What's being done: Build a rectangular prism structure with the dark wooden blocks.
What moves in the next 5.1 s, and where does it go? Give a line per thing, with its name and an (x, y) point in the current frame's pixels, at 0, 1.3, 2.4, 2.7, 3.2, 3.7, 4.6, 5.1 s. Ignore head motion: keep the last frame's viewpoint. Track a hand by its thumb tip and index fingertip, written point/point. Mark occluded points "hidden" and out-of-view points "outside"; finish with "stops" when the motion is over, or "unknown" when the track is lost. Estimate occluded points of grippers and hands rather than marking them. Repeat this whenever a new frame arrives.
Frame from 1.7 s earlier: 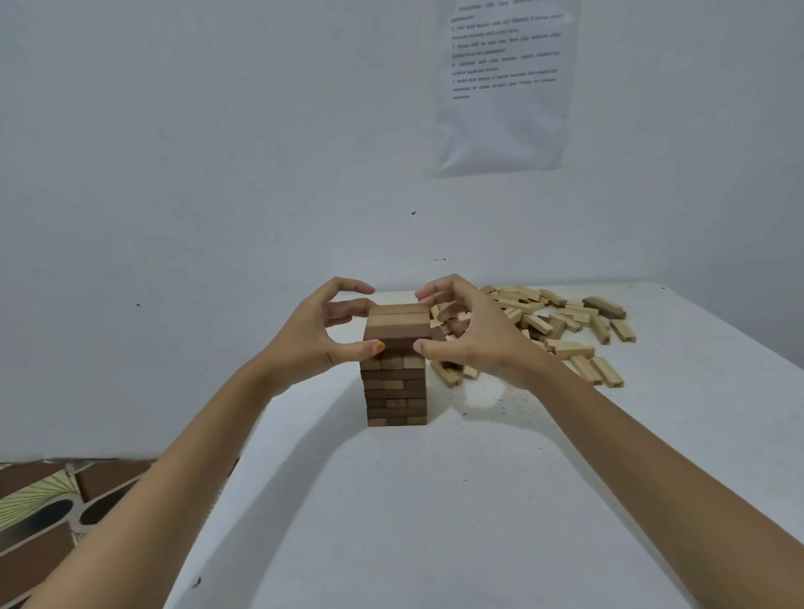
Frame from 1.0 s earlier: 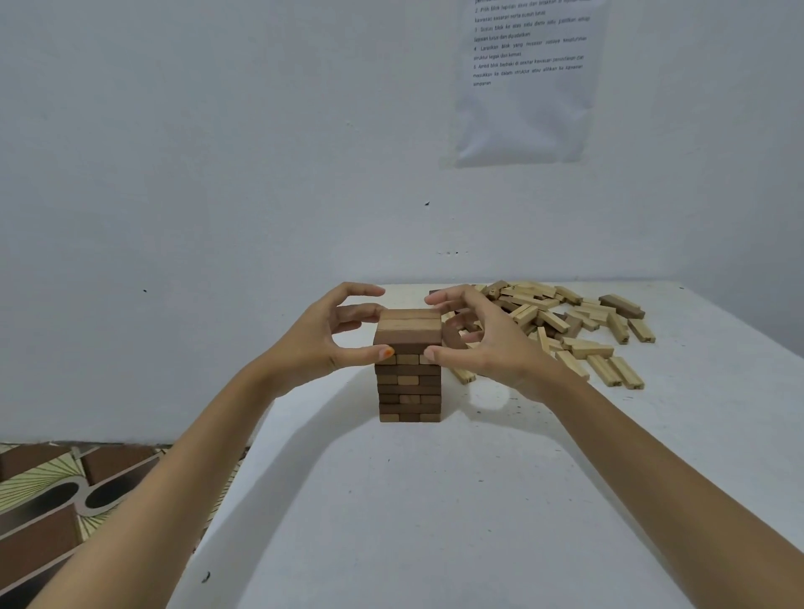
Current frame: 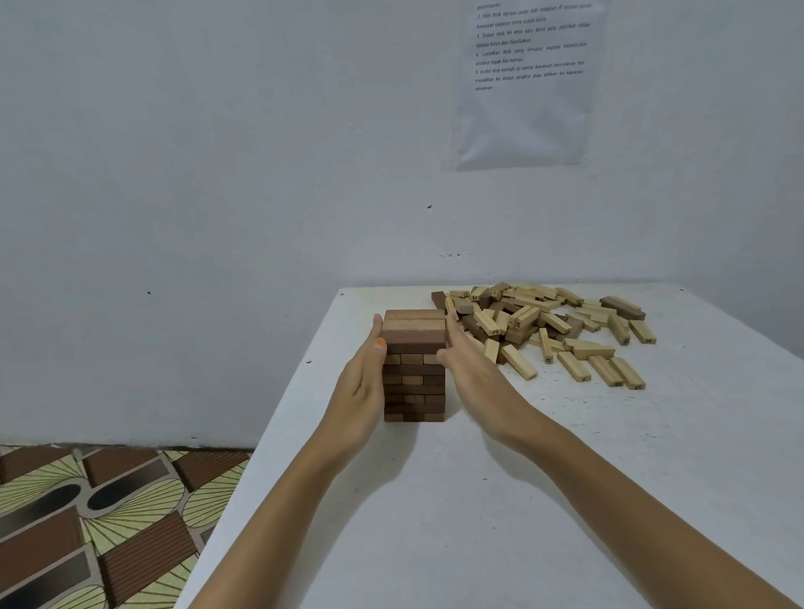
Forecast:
medium brown wooden block: hidden hidden hidden hidden hidden (526, 298) (555, 304) (535, 398)
medium brown wooden block: hidden hidden hidden hidden hidden hidden (585, 288) (564, 403)
dark brown wooden block: hidden hidden hidden hidden (581, 303) (581, 286) (623, 271) (586, 369)
left hand: (378, 341)/(382, 313) (522, 297)/(527, 265) (548, 317)/(538, 309) (567, 358)/(547, 307) (558, 335)/(546, 321) (536, 277)/(533, 272) (555, 281)/(548, 271) (534, 372)/(534, 365)
right hand: (438, 346)/(447, 303) (546, 280)/(530, 273) (555, 329)/(542, 309) (567, 339)/(555, 324) (574, 314)/(572, 315) (567, 288)/(569, 291) (592, 262)/(588, 267) (556, 364)/(559, 377)

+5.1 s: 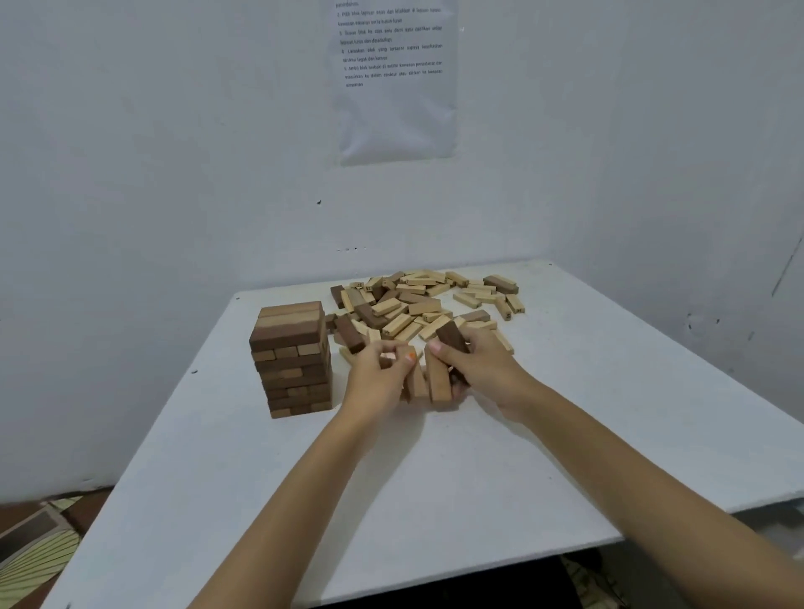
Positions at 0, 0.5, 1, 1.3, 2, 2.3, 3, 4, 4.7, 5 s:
medium brown wooden block: (413, 374) (417, 407) (413, 405) (416, 408) (414, 405) (416, 406) (414, 406) (385, 321) (275, 314) (277, 319)
medium brown wooden block: (438, 374) (436, 407) (438, 408) (434, 409) (434, 407) (436, 408) (434, 407) (406, 321) (291, 310) (293, 315)
dark brown wooden block: (454, 342) (445, 361) (457, 375) (456, 399) (454, 399) (455, 400) (455, 402) (433, 317) (320, 309) (321, 314)
left hand: (410, 350)/(412, 344) (409, 378)/(409, 374) (404, 385)/(404, 372) (410, 405)/(406, 379) (434, 437)/(417, 362) (436, 438)/(419, 363) (432, 438)/(418, 363) (401, 363)/(390, 267) (274, 332)/(275, 261) (275, 334)/(279, 268)
right hand: (429, 340)/(432, 352) (418, 367)/(430, 380) (428, 366)/(439, 369) (445, 374)/(447, 380) (453, 433)/(433, 373) (449, 438)/(430, 372) (443, 439)/(427, 375) (415, 361)/(411, 289) (287, 330)/(289, 273) (288, 330)/(288, 276)

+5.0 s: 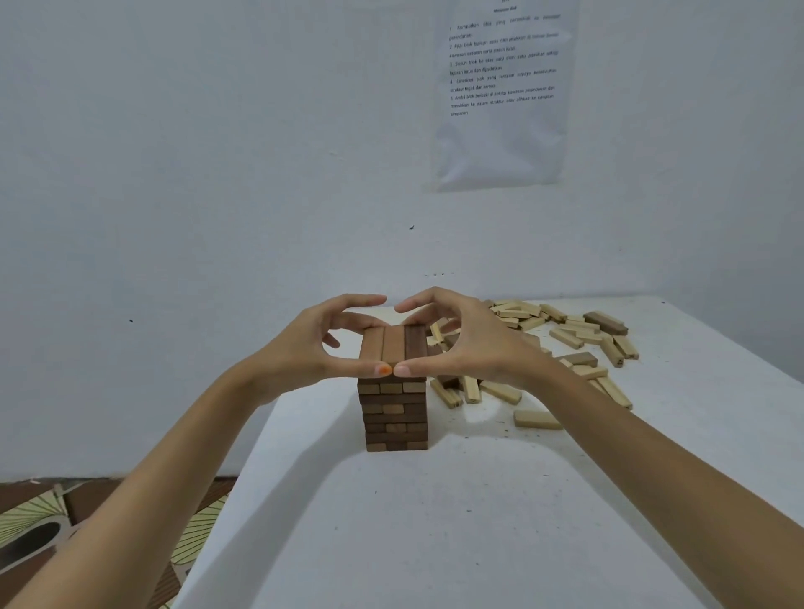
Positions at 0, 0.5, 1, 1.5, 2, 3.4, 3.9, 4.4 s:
left hand: (385, 369)/(388, 300) (387, 375)/(382, 298) (376, 374)/(370, 305) (380, 374)/(377, 312) (381, 376)/(381, 313) unknown
right hand: (398, 367)/(399, 310) (399, 375)/(397, 300) (408, 373)/(408, 304) (398, 375)/(401, 305) (397, 373)/(399, 317) (428, 325)/(424, 323) unknown

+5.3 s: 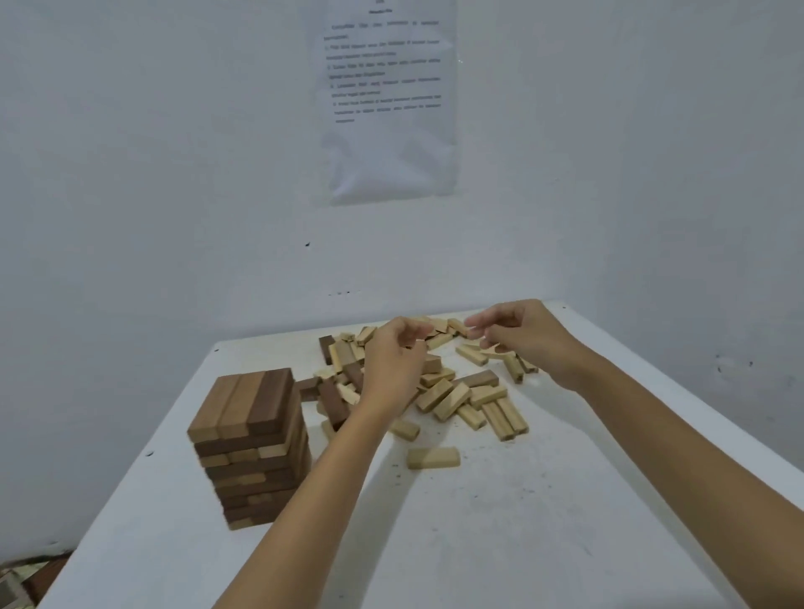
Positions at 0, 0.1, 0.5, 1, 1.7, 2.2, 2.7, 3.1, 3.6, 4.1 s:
grayish brown wooden block: hidden hidden hidden hidden (465, 337) (454, 355) (421, 457) (414, 505) (421, 516) (427, 523)
grayish brown wooden block: (476, 380) (476, 380) (476, 380) (481, 370) (516, 332) (493, 312) (457, 444) (440, 505) (445, 506) (446, 508)
grayish brown wooden block: (510, 333) (510, 333) (510, 333) (510, 333) (509, 333) (508, 332) (484, 414) (468, 462) (477, 478) (468, 507)
left hand: (415, 345)/(432, 328) (409, 347)/(429, 333) (433, 352)/(440, 344) (435, 347)/(437, 346) (459, 312)/(467, 308) (445, 323)/(453, 320) (414, 421)/(423, 410) (407, 469)/(413, 455) (396, 486)/(421, 458) (413, 495)/(424, 463)
right hand: (491, 335)/(468, 328) (483, 344)/(465, 342) (472, 388)/(457, 374) (483, 369)/(465, 369) (513, 336)/(515, 339) (485, 327)/(492, 307) (440, 416)/(437, 406) (419, 477)/(432, 470) (457, 463)/(462, 445) (424, 563)/(446, 474)

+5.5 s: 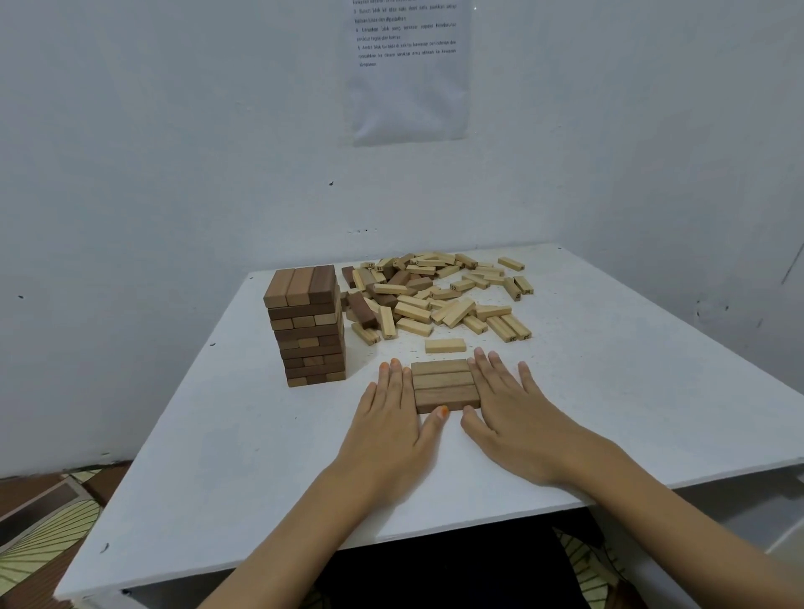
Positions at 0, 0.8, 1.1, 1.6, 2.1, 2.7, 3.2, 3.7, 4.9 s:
grayish brown wooden block: (447, 398) (446, 397) (446, 397) (454, 365) (373, 258) (298, 274) (298, 281) stops
grayish brown wooden block: (443, 380) (444, 379) (443, 380) (449, 347) (371, 242) (301, 261) (302, 267) stops
grayish brown wooden block: (441, 367) (440, 367) (440, 368) (444, 335) (369, 231) (304, 251) (304, 258) stops
left hand: (439, 401)/(407, 355) (438, 417)/(420, 344) (435, 411)/(421, 341) (441, 381)/(428, 319) (365, 276)/(356, 213) (285, 290)/(284, 233) (280, 297)/(286, 246) (245, 247)/(252, 234) (268, 278)/(272, 251)
right hand: (462, 405)/(472, 353) (463, 411)/(451, 346) (462, 409)/(449, 350) (473, 377)/(457, 320) (392, 271)/(386, 215) (316, 282)/(319, 233) (314, 288)/(319, 241) (339, 274)/(348, 240) (324, 279)/(336, 248)

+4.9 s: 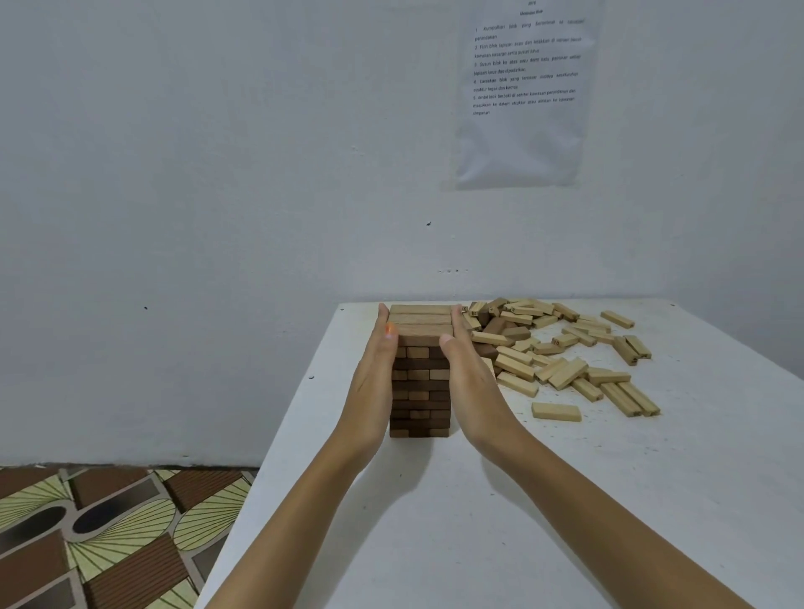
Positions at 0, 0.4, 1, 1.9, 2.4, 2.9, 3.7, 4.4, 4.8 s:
grayish brown wooden block: hidden hidden hidden hidden hidden hidden hidden (467, 307) (451, 285)
left hand: (391, 328)/(391, 298) (390, 333)/(390, 303) (389, 332)/(389, 301) (385, 327)/(425, 328) (444, 290)/(456, 254) (520, 300)/(527, 284) (458, 312)/(444, 312) (466, 287)/(458, 291) (440, 270)/(436, 271)
right hand: (444, 333)/(453, 299) (444, 332)/(453, 299) (443, 336)/(452, 301) (454, 314)/(430, 310) (506, 287)/(486, 267) (568, 300)/(548, 293) (498, 317)/(484, 311) (495, 297)/(498, 296) (472, 298)/(480, 304)

